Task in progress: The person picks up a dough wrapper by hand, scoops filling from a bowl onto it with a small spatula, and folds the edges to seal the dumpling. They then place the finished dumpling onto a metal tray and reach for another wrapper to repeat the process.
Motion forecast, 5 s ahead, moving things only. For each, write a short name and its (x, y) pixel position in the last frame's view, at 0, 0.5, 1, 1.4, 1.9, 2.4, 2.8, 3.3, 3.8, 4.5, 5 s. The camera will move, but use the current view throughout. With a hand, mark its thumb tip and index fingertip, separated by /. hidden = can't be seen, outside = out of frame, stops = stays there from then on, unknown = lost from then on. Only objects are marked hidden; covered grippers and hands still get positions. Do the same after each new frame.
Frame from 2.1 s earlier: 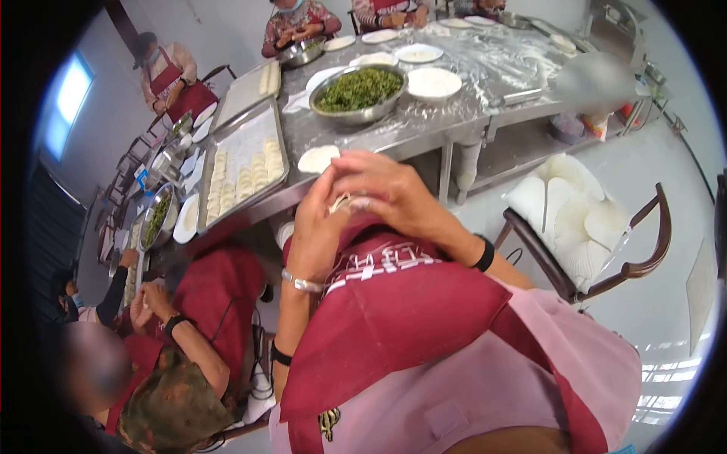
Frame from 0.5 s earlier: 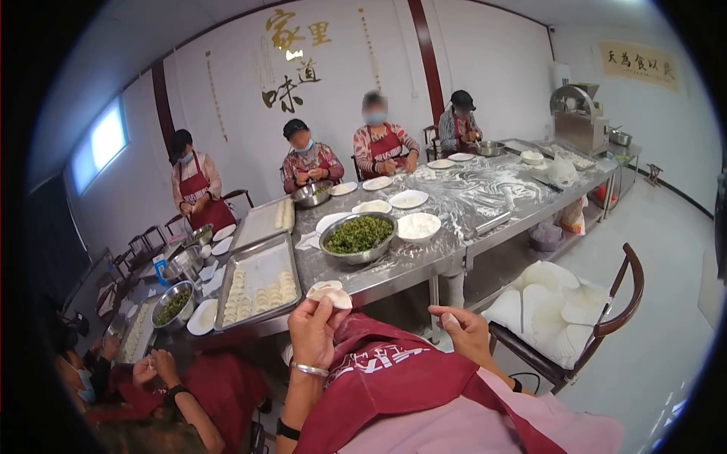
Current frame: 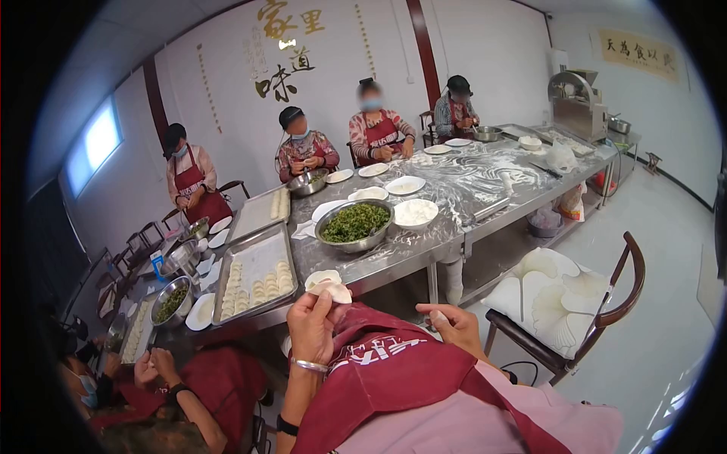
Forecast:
white filled dumpling: (334, 293) (335, 294) (333, 295) (310, 290) (303, 263) (303, 267) (305, 272) (307, 273) (308, 278) (314, 272) (310, 270)
left hand: (325, 291)/(332, 283) (326, 292)/(333, 283) (327, 294)/(333, 285) (305, 287)/(311, 283) (300, 262)/(304, 258) (306, 267)/(303, 260) (306, 271)/(307, 266) (311, 276)/(310, 266) stops
right hand: (431, 314)/(422, 309) (429, 314)/(420, 310) (422, 315)/(414, 313) (343, 273)/(338, 269) (309, 265)/(306, 252) (309, 264)/(306, 259) (310, 271)/(303, 265) (309, 275)/(302, 267) (310, 275)/(306, 273) (309, 276)/(302, 270) (305, 273)/(300, 268)

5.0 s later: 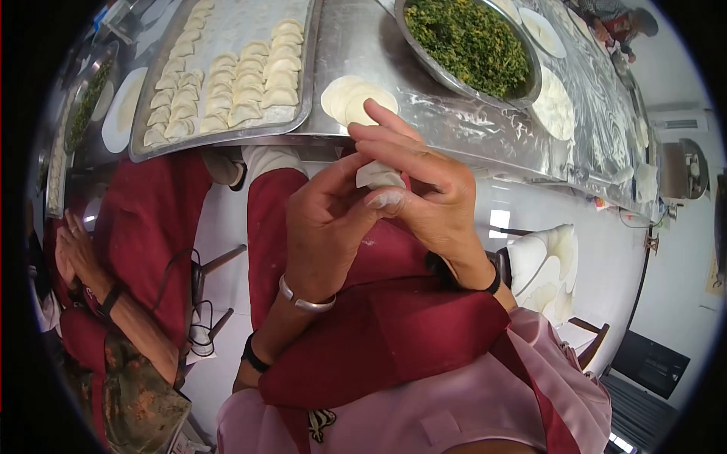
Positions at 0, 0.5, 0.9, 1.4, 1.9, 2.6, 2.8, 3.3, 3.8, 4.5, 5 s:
white filled dumpling: (379, 177) (368, 173) (372, 172) (370, 172) (371, 173) (370, 187) (373, 193) (368, 178) (375, 185) (370, 202) (358, 190)
left hand: (382, 199)/(378, 154) (381, 189)/(371, 149) (329, 164)/(367, 139) (351, 176)/(368, 132) (353, 178)/(371, 132) (339, 163)/(380, 145) (333, 164)/(383, 155) (323, 156)/(376, 151) (328, 158)/(380, 161) (332, 158)/(388, 172) (321, 155)/(369, 154)
right hand: (367, 191)/(357, 169) (364, 176)/(355, 142) (359, 176)/(352, 133) (363, 176)/(364, 119) (385, 169)/(383, 148) (383, 179)/(375, 170) (380, 196)/(371, 184) (379, 178)/(368, 171) (372, 180)/(363, 173) (365, 206)/(353, 190) (358, 197)/(347, 167)

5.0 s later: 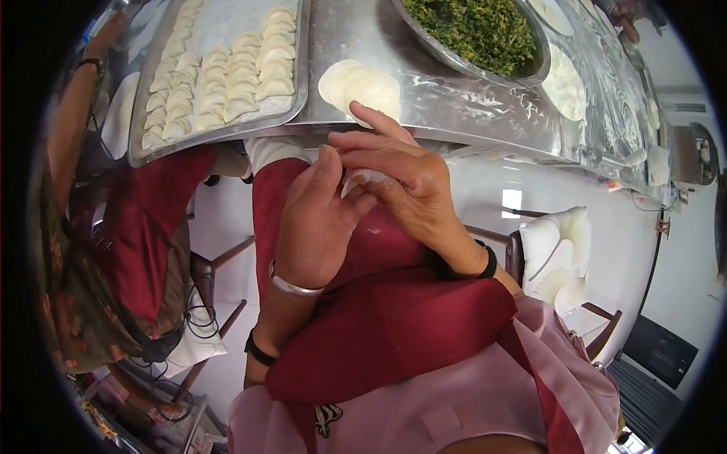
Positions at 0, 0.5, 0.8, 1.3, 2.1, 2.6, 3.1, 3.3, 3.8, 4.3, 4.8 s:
white filled dumpling: (358, 180) (360, 164) (363, 144) (255, 60) (229, 28) (253, 24) (254, 29) (247, 30) stops
round dough wrapper: (371, 92) (371, 92) (371, 92) (371, 92) (371, 92) (371, 92) (371, 92) (371, 92) (366, 91) (396, 76) (371, 117)
left hand: (313, 146)/(367, 141) (322, 128)/(363, 123) (339, 113)/(371, 110) (263, 62)/(267, 43) (227, 34)/(236, 20) (252, 26)/(262, 16) (242, 29)/(257, 18) (241, 27)/(253, 11) (328, 114)/(339, 106) (361, 145)/(372, 141) (332, 101)/(375, 90)
right hand: (358, 187)/(344, 157) (349, 172)/(348, 131) (355, 157)/(355, 113) (414, 155)/(410, 126) (431, 171)/(423, 158) (432, 168)/(423, 156) (439, 174)/(433, 159) (432, 157)/(435, 129) (384, 127)/(375, 103) (423, 63)/(414, 66) (403, 100)/(392, 97)

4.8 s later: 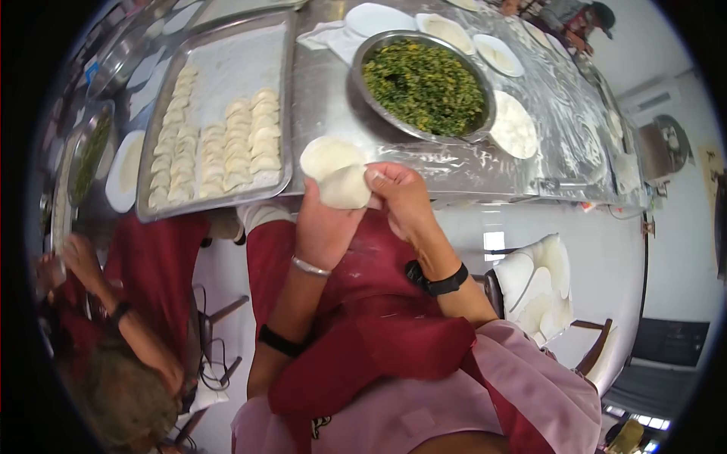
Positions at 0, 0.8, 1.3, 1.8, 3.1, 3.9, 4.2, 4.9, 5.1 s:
round dough wrapper: (344, 187) (378, 218) (378, 198) (360, 150) (406, 100) (403, 117) (401, 116) (407, 125) (400, 126)
small metal spatula: (458, 138) (448, 122) (457, 106) (433, 94) (463, 103) (467, 95) (463, 106) (457, 116) (462, 110)
left hand: (312, 177)/(346, 165) (373, 214)/(384, 201) (374, 190)/(384, 175) (349, 138)/(365, 128) (391, 68)/(416, 70) (387, 87)/(411, 87) (382, 86)/(409, 87) (387, 92)/(419, 99) (382, 92)/(413, 100)
right hand: (368, 172)/(360, 170) (453, 118)/(453, 111) (467, 97)/(462, 99) (456, 90)/(451, 91) (497, 106)/(487, 101) (499, 105)/(492, 97) (490, 115)/(484, 107) (488, 108)/(478, 108) (500, 107)/(490, 104)

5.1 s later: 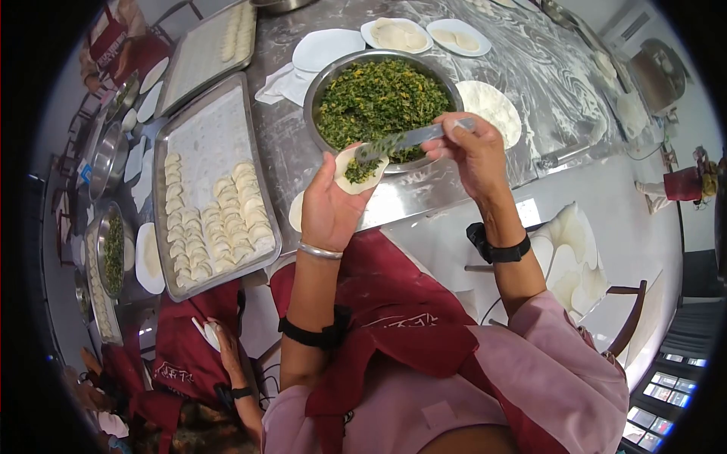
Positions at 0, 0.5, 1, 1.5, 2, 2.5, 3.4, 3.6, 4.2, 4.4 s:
round dough wrapper: (360, 169) (356, 188) (352, 210) (332, 245) (323, 252) (330, 250) (328, 246) (329, 246) (334, 251) (334, 255)
small metal spatula: (409, 138) (396, 169) hidden hidden hidden hidden hidden hidden hidden hidden
right hand: (448, 121)/(438, 119) (409, 168)/(406, 157) (373, 216)/(366, 208) (340, 234)/(333, 219) (352, 257)/(349, 238) (350, 253)/(349, 241) (340, 250)/(339, 227) (343, 246)/(341, 231) (343, 253)/(337, 235) (343, 255)/(336, 239)

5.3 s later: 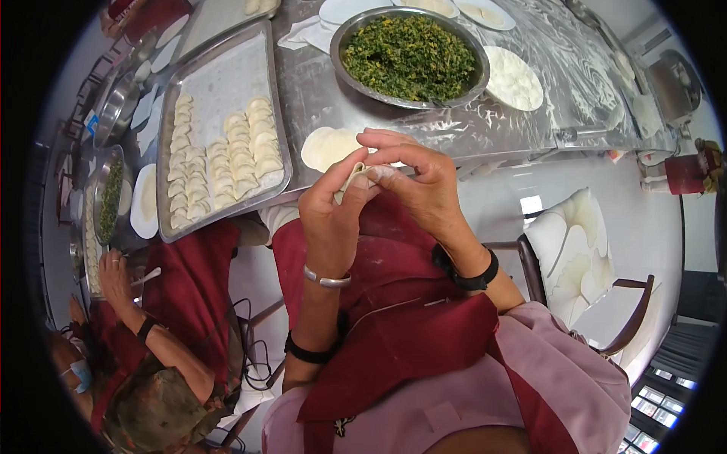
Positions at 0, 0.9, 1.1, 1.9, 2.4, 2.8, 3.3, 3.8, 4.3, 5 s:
round dough wrapper: (357, 176) (353, 167) (353, 167) (364, 177) (372, 191) (370, 185) (379, 191) (377, 203) (356, 184) (354, 183)
left hand: (364, 174)/(365, 150) (357, 174)/(349, 145) (365, 173)/(356, 144) (379, 183)/(380, 151) (381, 193)/(386, 162) (376, 187)/(376, 157) (377, 199)/(385, 162) (373, 199)/(374, 169) (366, 193)/(360, 158) (332, 176)/(355, 148)
right hand: (373, 173)/(368, 159) (370, 169)/(365, 153) (371, 167)/(368, 155) (373, 180)/(368, 170) (370, 188)/(366, 180) (367, 182)/(362, 172) (371, 191)/(356, 170) (356, 192)/(351, 184) (347, 184)/(338, 164) (350, 182)/(337, 142)

